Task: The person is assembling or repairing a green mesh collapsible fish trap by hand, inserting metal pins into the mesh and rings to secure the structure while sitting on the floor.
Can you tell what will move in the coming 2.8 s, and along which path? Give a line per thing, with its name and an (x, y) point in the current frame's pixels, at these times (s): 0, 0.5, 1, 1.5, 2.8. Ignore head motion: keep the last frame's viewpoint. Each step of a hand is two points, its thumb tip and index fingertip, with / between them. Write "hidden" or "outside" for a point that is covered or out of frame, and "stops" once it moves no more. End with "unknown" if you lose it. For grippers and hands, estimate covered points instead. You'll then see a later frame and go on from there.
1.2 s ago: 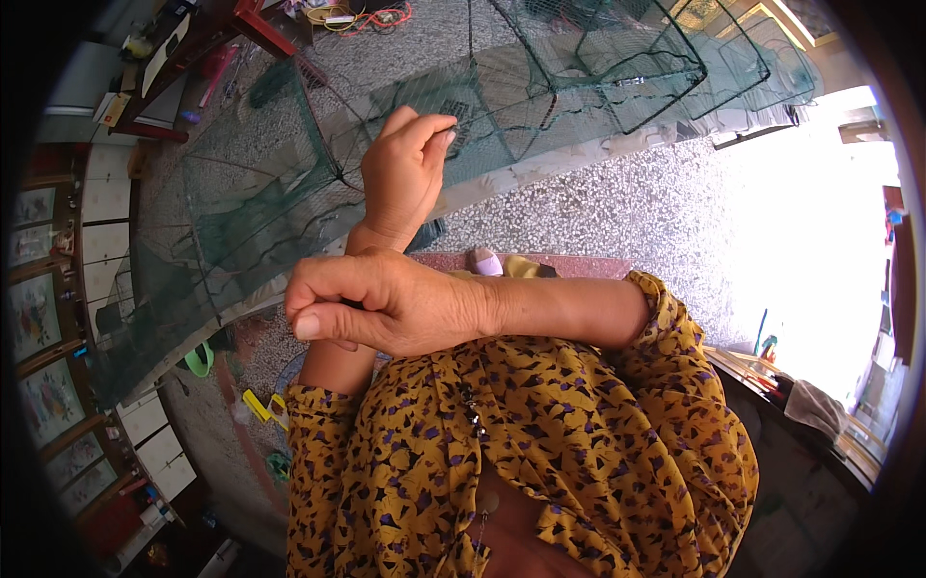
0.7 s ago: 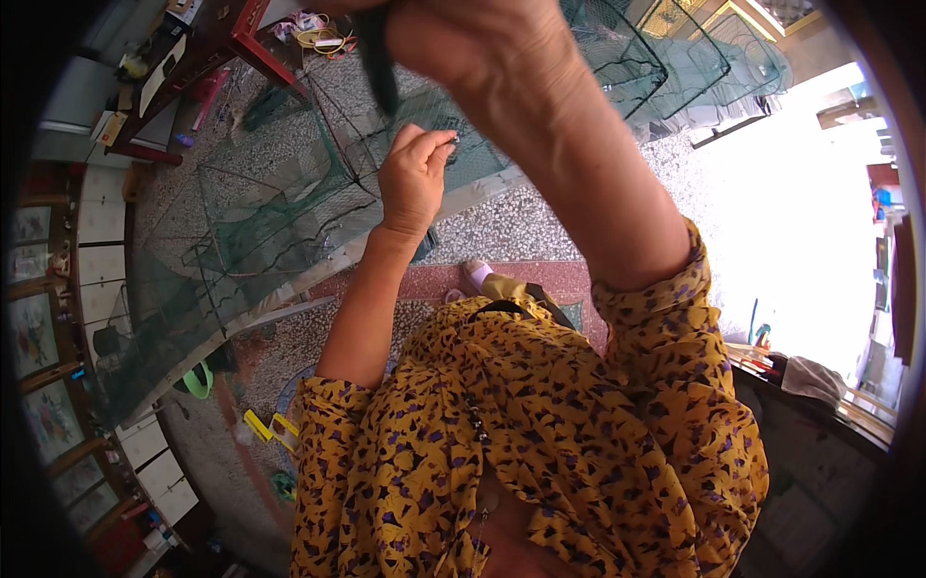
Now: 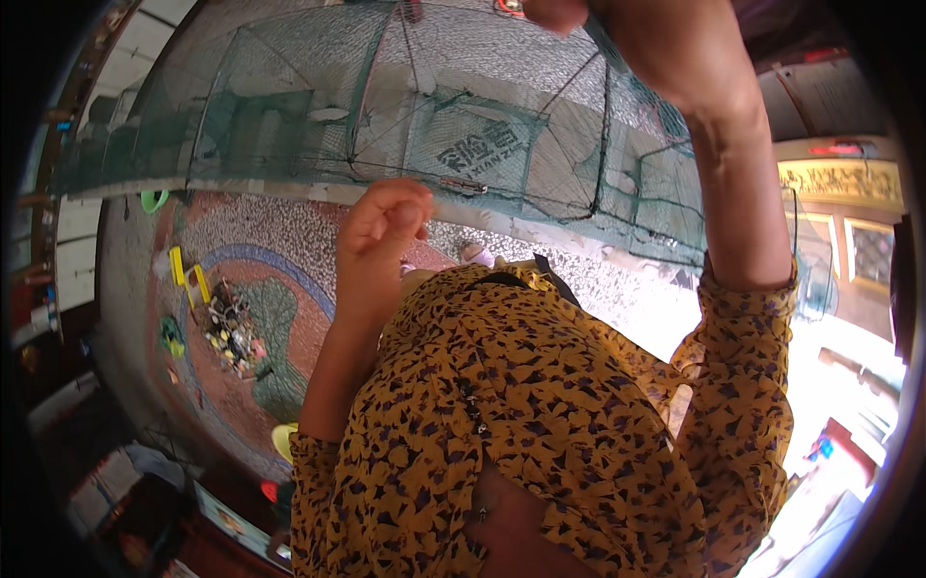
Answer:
dark green netting shuttle with twine: (606, 43) (532, 43) (498, 91) hidden (678, 57)
left hand: (416, 207)/(424, 205) (382, 208)/(390, 205) (392, 204)/(400, 204) (414, 175)/(420, 174) (454, 151)/(454, 141)
right hand: outside (485, 136)/(466, 141) (461, 191)/(445, 189) (433, 238)/(422, 237) unknown

